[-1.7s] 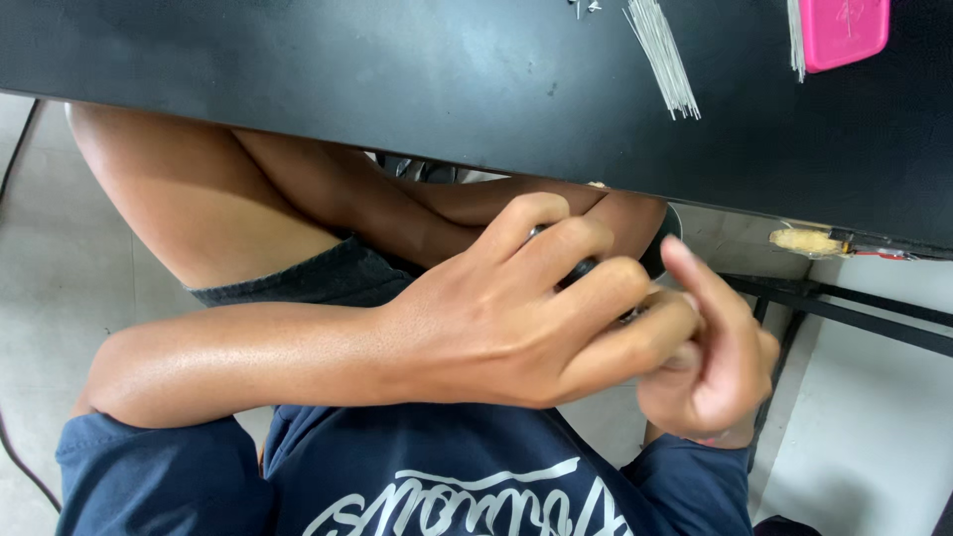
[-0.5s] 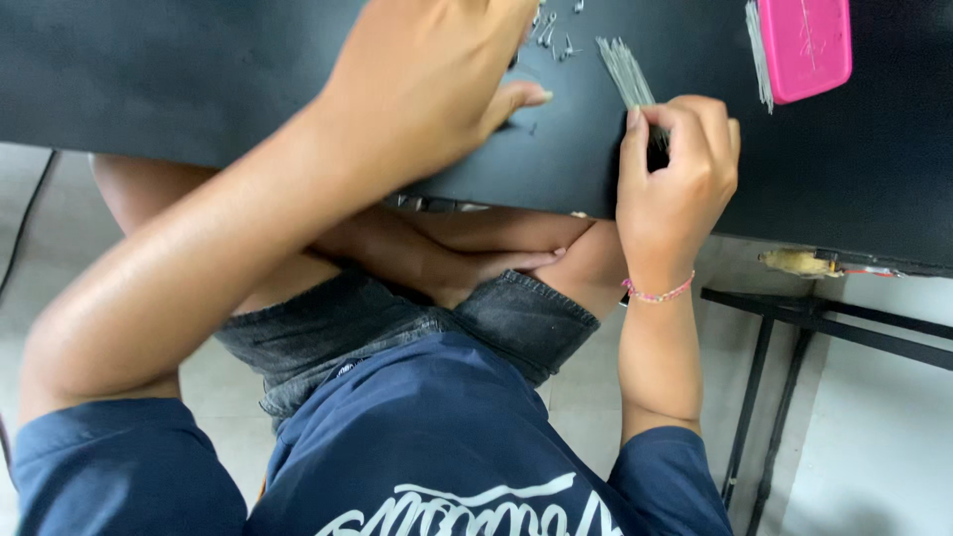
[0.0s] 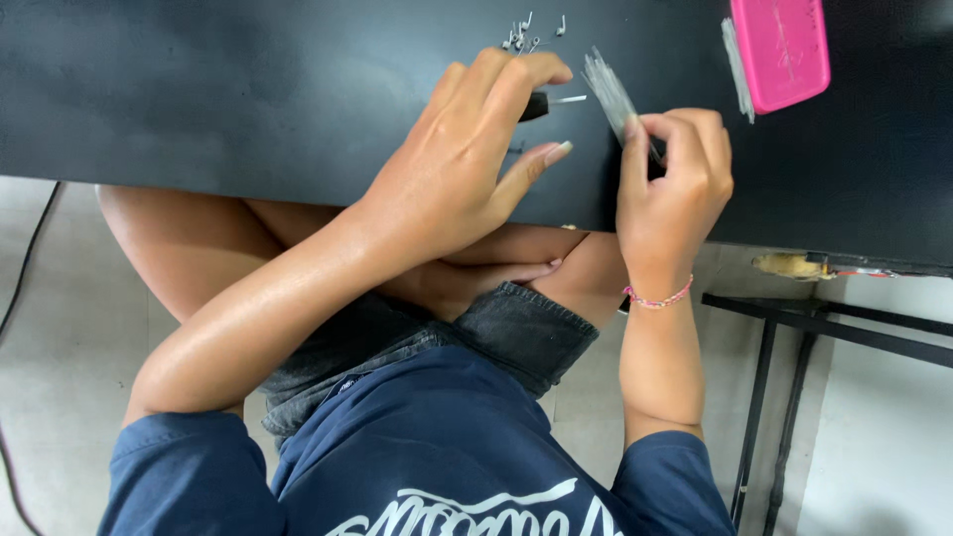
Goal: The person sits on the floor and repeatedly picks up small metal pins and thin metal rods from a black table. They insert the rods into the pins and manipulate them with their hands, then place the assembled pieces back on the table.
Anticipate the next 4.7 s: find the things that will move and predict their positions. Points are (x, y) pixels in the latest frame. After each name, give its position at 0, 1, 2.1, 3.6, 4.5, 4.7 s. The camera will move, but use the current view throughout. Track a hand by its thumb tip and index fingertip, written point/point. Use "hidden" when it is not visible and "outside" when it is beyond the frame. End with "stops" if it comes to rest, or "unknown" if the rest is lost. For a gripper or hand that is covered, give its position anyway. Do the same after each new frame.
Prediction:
black coiling tool with metal rod: (535, 106) (567, 326) (583, 344) (545, 301) (534, 298) (537, 303)
black winding cap: (655, 161) (634, 359) hidden (619, 339) (621, 351) (621, 367)
left hand: (554, 150)/(560, 92) (552, 316)/(558, 300) (579, 378)/(624, 368) (587, 313)/(566, 319) (571, 304)/(551, 335) (572, 296)/(566, 329)
right hand: (644, 119)/(644, 133) (680, 340)/(679, 340) (660, 340)/(647, 351) (622, 311)/(619, 326) (648, 333)/(640, 289) (648, 333)/(634, 293)

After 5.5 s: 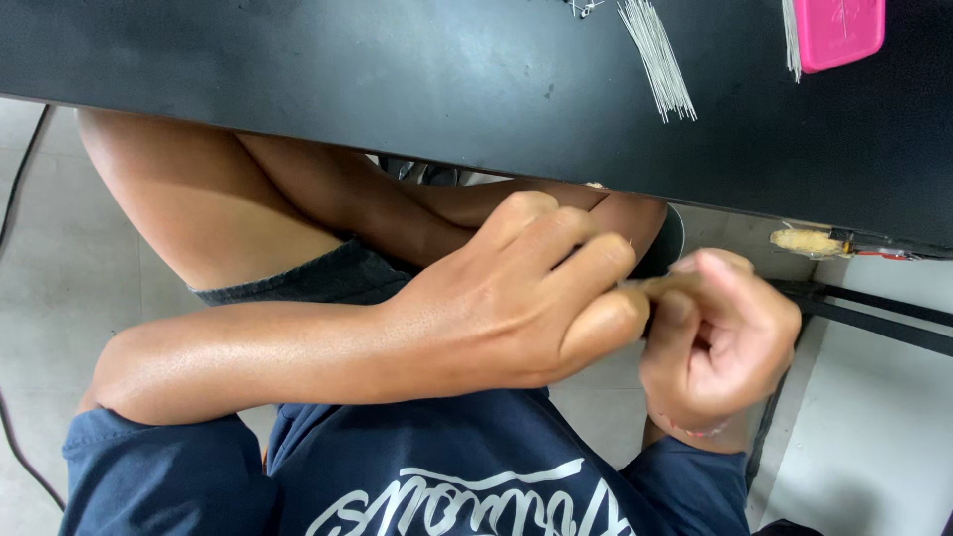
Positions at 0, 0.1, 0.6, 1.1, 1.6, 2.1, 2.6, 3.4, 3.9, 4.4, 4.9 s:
black coiling tool with metal rod: (571, 265) (571, 266) (576, 270) (572, 262) (567, 254) (581, 260) (569, 248) (569, 276) (574, 275) (560, 157) (548, 50)
black winding cap: (649, 322) (651, 328) (644, 319) (638, 310) (650, 329) (652, 315) (656, 317) (664, 321) (637, 285) (689, 121) (690, 107)
thin metal wire: hidden hidden hidden (614, 317) hidden hidden hidden (655, 325) (598, 283) hidden hidden
left hand: (615, 266)/(611, 282) (612, 267)/(587, 311) (622, 266)/(608, 295) (585, 239)/(592, 272) (614, 257)/(593, 294) (605, 247)/(603, 278) (613, 250)/(599, 292) (652, 380)/(675, 338) (576, 296)/(580, 266) unknown
right hand: (644, 304)/(654, 280) (685, 288)/(705, 256) (657, 336)/(652, 264) (616, 311)/(640, 338) (659, 342)/(649, 265) (672, 346)/(691, 258) (691, 291)/(675, 238) (720, 288)/(631, 234) (625, 294)/(622, 259) (654, 80)/(675, 74) (672, 61)/(678, 70)

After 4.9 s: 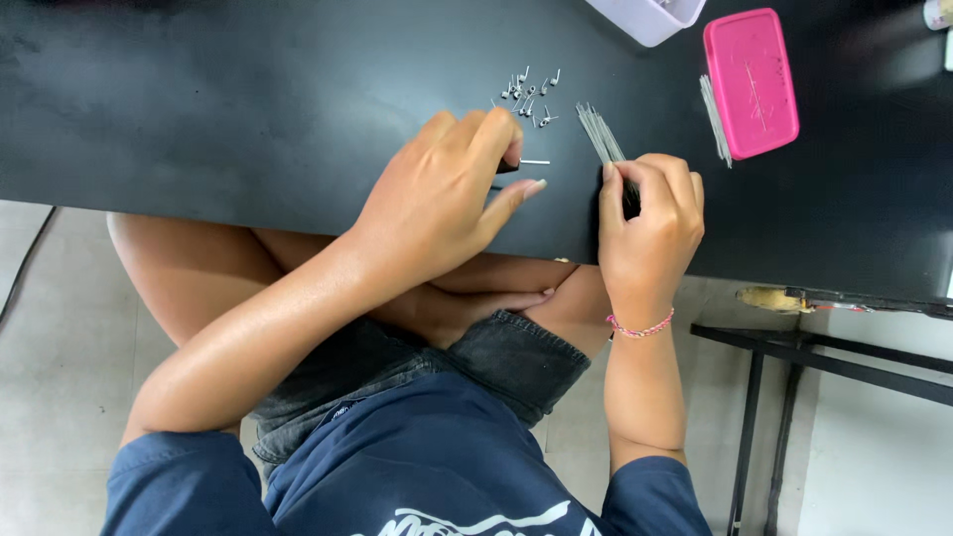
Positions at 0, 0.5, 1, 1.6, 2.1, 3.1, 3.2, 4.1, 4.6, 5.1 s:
black coiling tool with metal rod: (508, 164) (538, 137) (566, 324) (576, 370) (578, 334) (586, 345) (566, 329) (548, 304) (540, 300) (543, 308)
black winding cap: (631, 198) (630, 287) (617, 366) (627, 395) (627, 380) (627, 350) (626, 346) (617, 358) stops
thin metal wire: hidden (568, 232) (606, 354) (604, 386) (593, 349) (608, 282) (614, 278) (632, 332) (623, 358) (613, 386)
left hand: (530, 184)/(502, 161) (568, 198)/(568, 161) (555, 310)/(554, 296) (564, 356)/(557, 346) (577, 364)/(617, 359) (585, 343)/(613, 323) (577, 328)/(601, 319) (558, 285)/(568, 313) (583, 310)/(563, 338) (581, 305)/(584, 319)
right hand: (612, 163)/(618, 170) (593, 238)/(593, 262) (663, 340)/(668, 345) (646, 413)/(633, 404) (652, 345)/(658, 358) (601, 362)/(655, 342) (590, 360)/(632, 320) (597, 375)/(632, 343) (644, 343)/(632, 283) (634, 377)/(622, 297)

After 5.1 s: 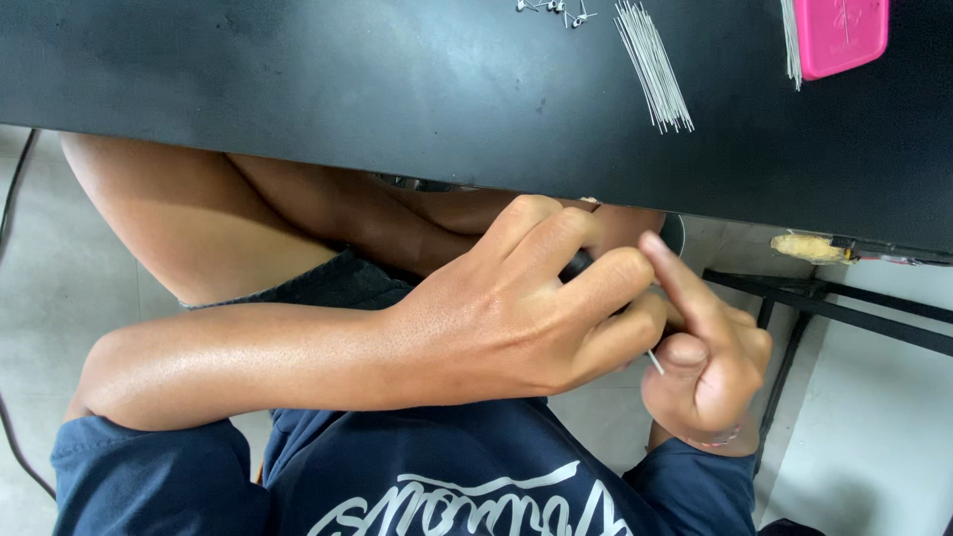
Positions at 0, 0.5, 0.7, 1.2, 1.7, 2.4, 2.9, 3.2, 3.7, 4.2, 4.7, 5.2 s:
black coiling tool with metal rod: (576, 265) (563, 254) (577, 271) (577, 279) (573, 278) (571, 277) (564, 275) (572, 282) (574, 325) (562, 241) (527, 57) (604, 144)
black winding cap: (658, 320) (655, 315) (658, 322) (668, 342) (669, 346) (671, 352) (660, 338) (669, 347) (677, 361) (721, 207) (690, 125) (685, 218)
thin metal wire: (655, 360) (640, 328) (634, 315) hidden hidden hidden hidden hidden (669, 375) (578, 243) hidden hidden
left hand: (628, 263)/(628, 281) (613, 263)/(612, 286) (631, 279)/(625, 311) (629, 277)/(610, 321) (620, 281)/(603, 318) (626, 283)/(614, 317) (608, 276)/(597, 318) (618, 290)/(601, 322) (656, 424)/(662, 396) (559, 281)/(569, 233) (555, 93)/(512, 33) (607, 193)/(605, 197)
right hand: (681, 350)/(668, 249) (639, 330)/(669, 300) (703, 328)/(687, 269) (671, 341)/(642, 253) (685, 333)/(720, 270) (685, 373)/(659, 251) (670, 338)/(701, 272) (670, 355)/(662, 283) (729, 327)/(641, 260) (711, 205)/(721, 188) (678, 75)/(679, 95) (679, 247)/(668, 247)

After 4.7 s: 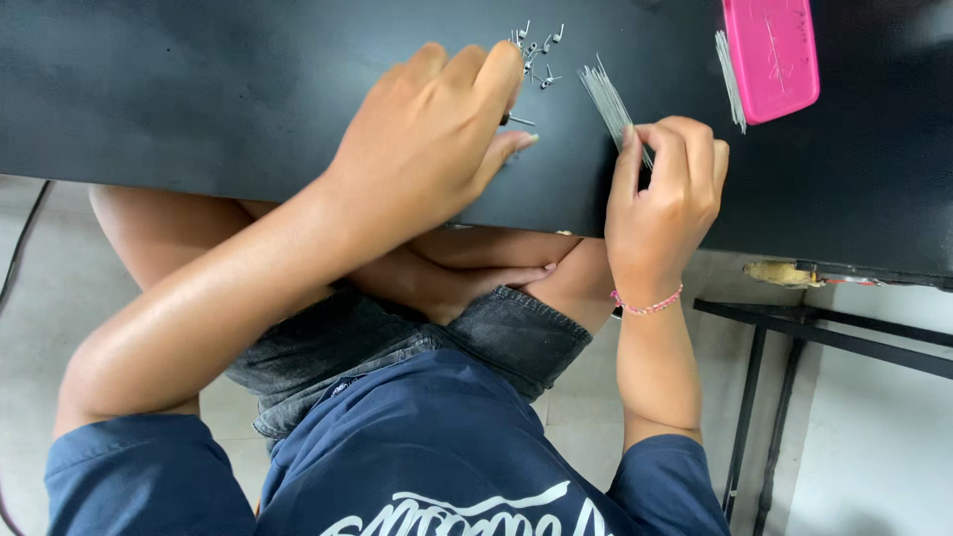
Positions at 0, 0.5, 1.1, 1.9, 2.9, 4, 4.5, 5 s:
black coiling tool with metal rod: (503, 118) (563, 186) (564, 384) (579, 358) (556, 309) (563, 294) (547, 297) (533, 281)
black winding cap: (645, 168) (641, 245) (634, 386) (636, 351) (638, 333) (613, 329) (619, 336) (625, 343)
thin metal wire: hidden (611, 254) (614, 390) (588, 376) (622, 255) (632, 323) (626, 336) (619, 350)
left hand: (529, 145)/(490, 100) (566, 224)/(568, 228) (561, 356)/(563, 345) (576, 372)/(626, 379) (585, 327)/(618, 311) (563, 266)/(580, 287) (579, 296)/(583, 329) (574, 287)/(570, 311)
right hand: (631, 129)/(633, 144) (635, 269)/(631, 271) (662, 400)/(655, 383) (650, 368)/(649, 362) (615, 347)/(667, 321) (588, 339)/(625, 330) (658, 335)/(627, 290) (606, 376)/(626, 292)

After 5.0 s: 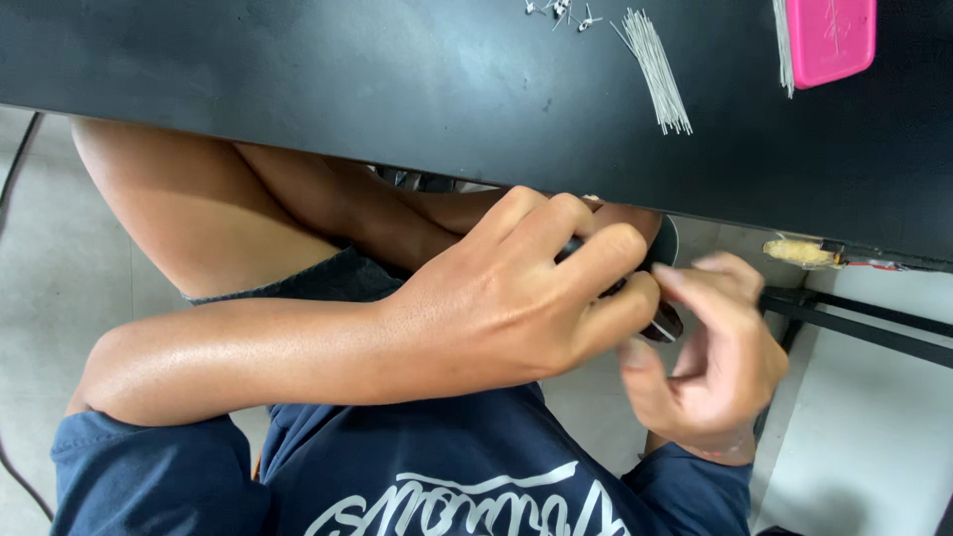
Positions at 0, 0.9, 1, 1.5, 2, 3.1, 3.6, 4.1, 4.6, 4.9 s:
black coiling tool with metal rod: (572, 250) (582, 273) (578, 266) (574, 259) (578, 264) (574, 255) (565, 171) (558, 111) (545, 17) (583, 13)
black winding cap: (661, 323) (668, 336) (669, 338) (664, 331) hidden (671, 328) (679, 230) (685, 152) (698, 132) (693, 210)
left hand: (620, 259)/(612, 287) (641, 274)/(628, 290) (641, 282)/(604, 310) (615, 256)/(597, 303) (628, 265)/(630, 288) (623, 253)/(611, 287) (635, 372)/(676, 313) (550, 151)/(551, 88) (570, 51)/(535, 5) (631, 93)/(635, 30)
right hand: (640, 357)/(664, 267) (666, 342)/(659, 248) (680, 349)/(647, 250) (684, 324)/(754, 257) (669, 341)/(675, 260) (645, 329)/(671, 258) (707, 313)/(667, 247) (662, 127)/(657, 110) (699, 74)/(689, 85) (659, 147)/(652, 182)

